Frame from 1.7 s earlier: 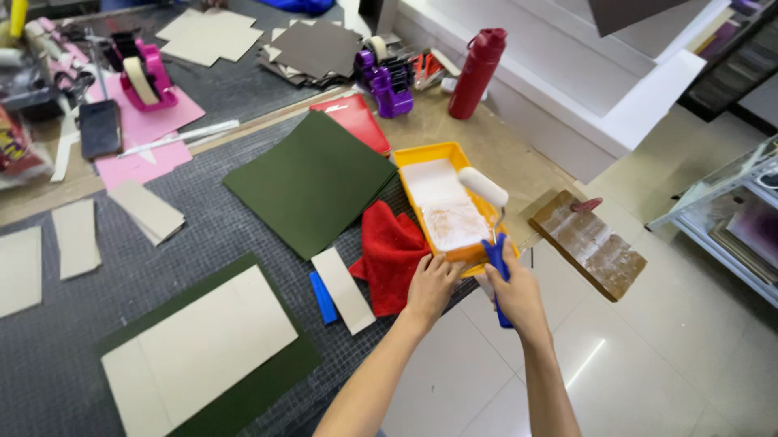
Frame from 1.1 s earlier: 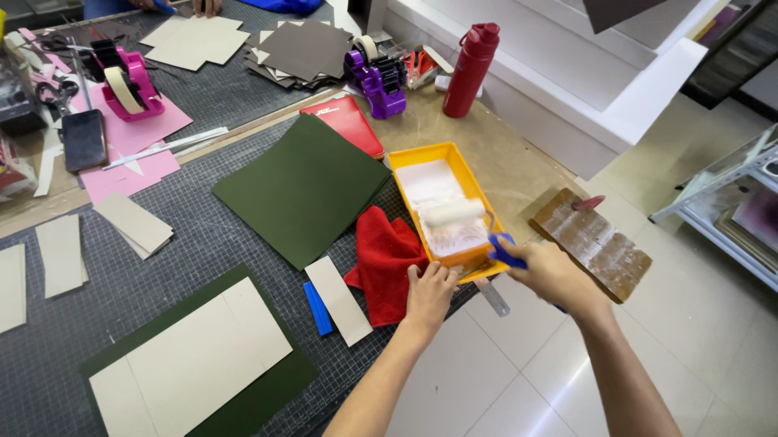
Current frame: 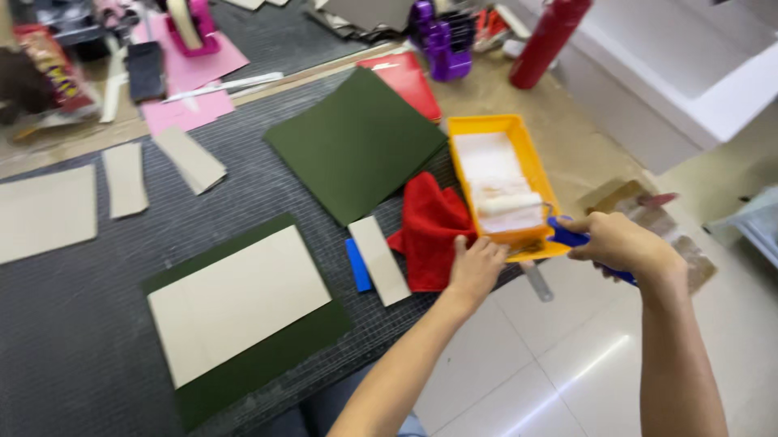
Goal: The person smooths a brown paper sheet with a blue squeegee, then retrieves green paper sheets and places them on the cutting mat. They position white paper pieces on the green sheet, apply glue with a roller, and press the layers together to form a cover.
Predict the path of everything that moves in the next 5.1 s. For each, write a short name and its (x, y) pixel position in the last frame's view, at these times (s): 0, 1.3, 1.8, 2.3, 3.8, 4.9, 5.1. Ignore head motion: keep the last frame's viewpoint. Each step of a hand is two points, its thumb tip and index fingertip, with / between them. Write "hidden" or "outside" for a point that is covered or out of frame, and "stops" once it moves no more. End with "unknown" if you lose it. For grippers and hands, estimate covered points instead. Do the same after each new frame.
paint roller with blue handle: (556, 228) (327, 268) (340, 248) (335, 244) (317, 266) (270, 309) (298, 332)
narrow pale cardboard strip: (300, 269) (300, 269) (299, 270) (299, 272) (235, 291) stops
left hand: (499, 266)/(502, 249) (307, 334)/(305, 307) (308, 319)/(304, 309) (304, 318)/(302, 315) (343, 354)/(307, 312) (344, 352)/(327, 316) (337, 351)/(319, 312)
right hand: (566, 248)/(552, 221) (324, 302)/(330, 274) (320, 289)/(338, 270) (325, 286)/(336, 265) (321, 315)/(336, 283) (280, 353)/(277, 310) (296, 362)/(287, 314)

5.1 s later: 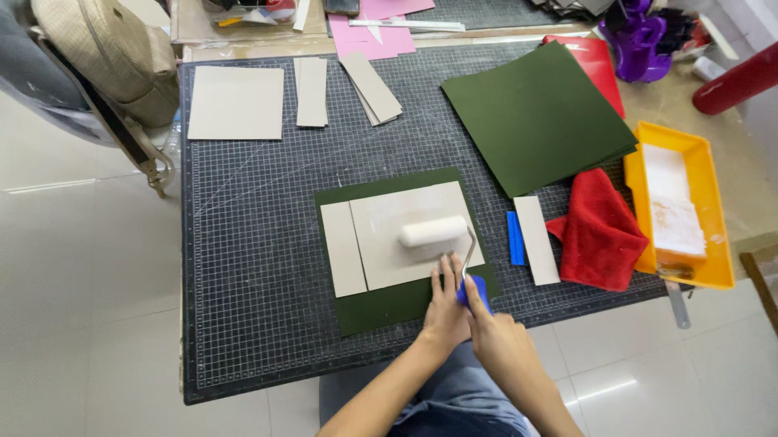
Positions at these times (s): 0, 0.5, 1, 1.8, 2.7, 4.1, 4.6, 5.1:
paint roller with blue handle: (467, 279) (460, 240) (480, 262) (487, 293) (468, 240) (455, 310) stops
left hand: (472, 307)/(464, 268) (480, 316)/(462, 269) (480, 318)/(454, 268) (364, 299)/(366, 277) (372, 290)/(368, 280) (371, 299)/(352, 223) (367, 300)/(362, 210) (370, 300)/(356, 228)
right hand: (460, 306)/(459, 260) (463, 285)/(469, 249) (474, 289)/(474, 245) (494, 340)/(494, 293) (469, 280)/(468, 243) (460, 354)/(453, 304) stops

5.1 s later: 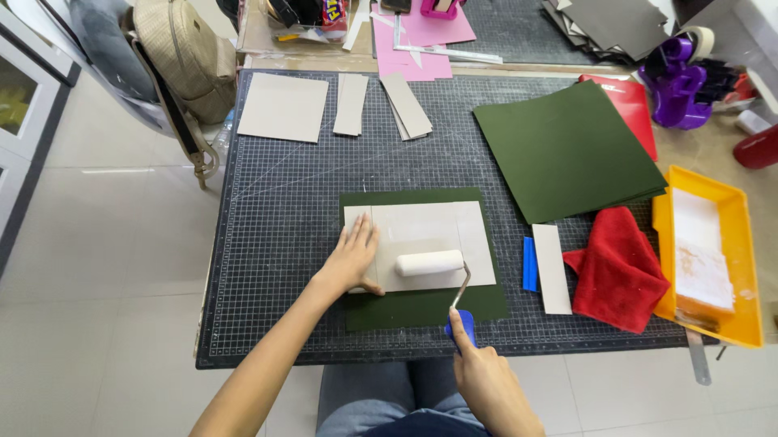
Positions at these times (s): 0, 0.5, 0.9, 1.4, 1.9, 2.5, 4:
paint roller with blue handle: (457, 313) (457, 301) (448, 306) (417, 259) (410, 285) (395, 249) (401, 330)
left hand: (380, 297)/(377, 227) (390, 305)/(381, 285) (400, 327)/(381, 290) (405, 349)/(381, 292) (403, 351)/(381, 292) (402, 352)/(381, 294) (368, 227)/(386, 221)
right hand: (458, 358)/(456, 308) (455, 339)/(453, 290) (449, 344)/(437, 284) (422, 316)/(419, 266) (411, 337)/(407, 282) (392, 305)/(393, 253) (404, 395)/(407, 333)

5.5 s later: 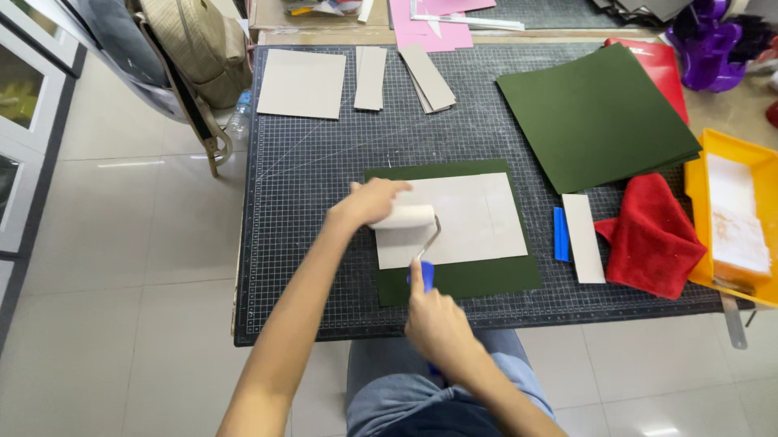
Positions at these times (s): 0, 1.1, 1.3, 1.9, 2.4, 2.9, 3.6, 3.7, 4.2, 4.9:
paint roller with blue handle: (422, 263) (425, 306) (431, 302) (559, 300) (515, 205) (510, 169) (458, 181) (490, 179) (470, 177) (565, 168)
left hand: (380, 202)/(400, 192) (385, 221)/(398, 218) (389, 215)/(399, 218) (367, 235)/(392, 217) (403, 271)/(410, 240) (407, 274)/(408, 244) (406, 280)/(409, 248) (407, 280)/(410, 249) (408, 277)/(411, 248) (503, 274)/(505, 243)
right hand: (421, 316)/(424, 263) (432, 365)/(430, 302) (436, 360)/(434, 298) (586, 342)/(577, 295) (542, 237)/(530, 209) (533, 187)/(514, 155) (483, 187)/(459, 179) (514, 189)/(485, 178) (497, 184)/(472, 176) (590, 179)/(553, 170)

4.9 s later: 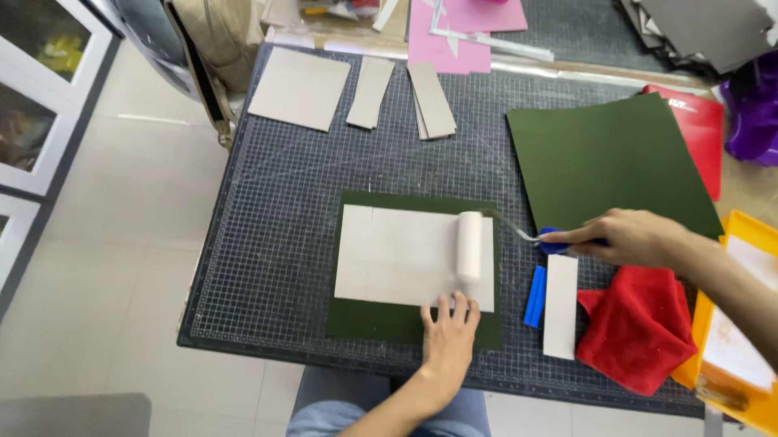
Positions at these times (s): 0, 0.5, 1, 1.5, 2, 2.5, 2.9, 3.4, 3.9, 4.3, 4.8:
paint roller with blue handle: (542, 239) (558, 234) (500, 272) (494, 361) (564, 358) (516, 285) (400, 262) (429, 265) (568, 298) (741, 401) (727, 402)
left hand: (461, 332)/(469, 299) (458, 331)/(469, 297) (458, 329)/(468, 299) (464, 247)/(474, 236) (443, 226)/(465, 224) (375, 219)/(399, 217) (388, 213)/(397, 212) (395, 218)/(393, 212) (388, 219)/(393, 218) (371, 241)/(391, 228) (438, 298)/(449, 291)
right hand: (567, 258)/(529, 238) (588, 252)/(557, 232) (503, 306)/(509, 268) (483, 410)/(495, 367) (581, 423)/(574, 363) (548, 305)/(512, 285) (436, 274)/(409, 267) (462, 278)/(433, 269) (606, 322)/(580, 297) (720, 426)/(726, 409) (567, 328)/(577, 305)

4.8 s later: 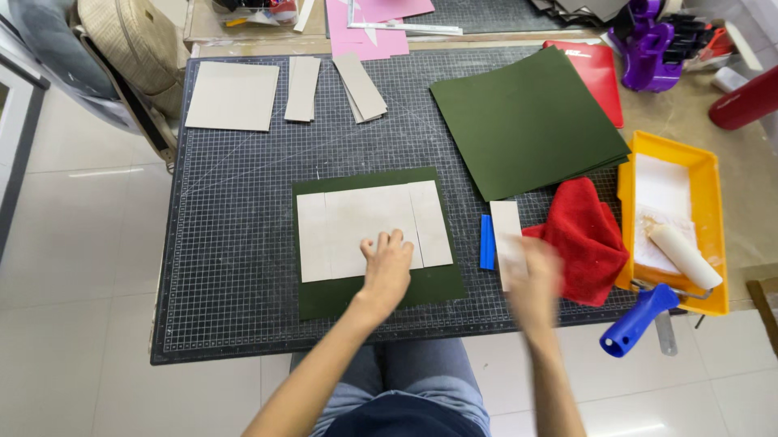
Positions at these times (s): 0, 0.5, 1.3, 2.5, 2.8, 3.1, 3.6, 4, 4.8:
narrow pale cardboard strip: (430, 223) (428, 223) (443, 244) (429, 219) (428, 215) (429, 219) stops
left hand: (396, 263)/(405, 255) (400, 259)/(407, 257) (425, 289)/(445, 280) (397, 237)/(406, 196) (396, 238)/(411, 202) (397, 239)/(411, 204) (397, 241)/(411, 205) (396, 241)/(410, 204) (345, 189)/(350, 189)
right hand: (510, 261)/(515, 239) (447, 228)/(449, 225) (459, 251)/(451, 257) (421, 264)/(449, 240) (419, 264)/(445, 240) (423, 267)/(444, 241) (426, 265)/(442, 242) (425, 266)/(442, 243) (390, 290)/(384, 278)

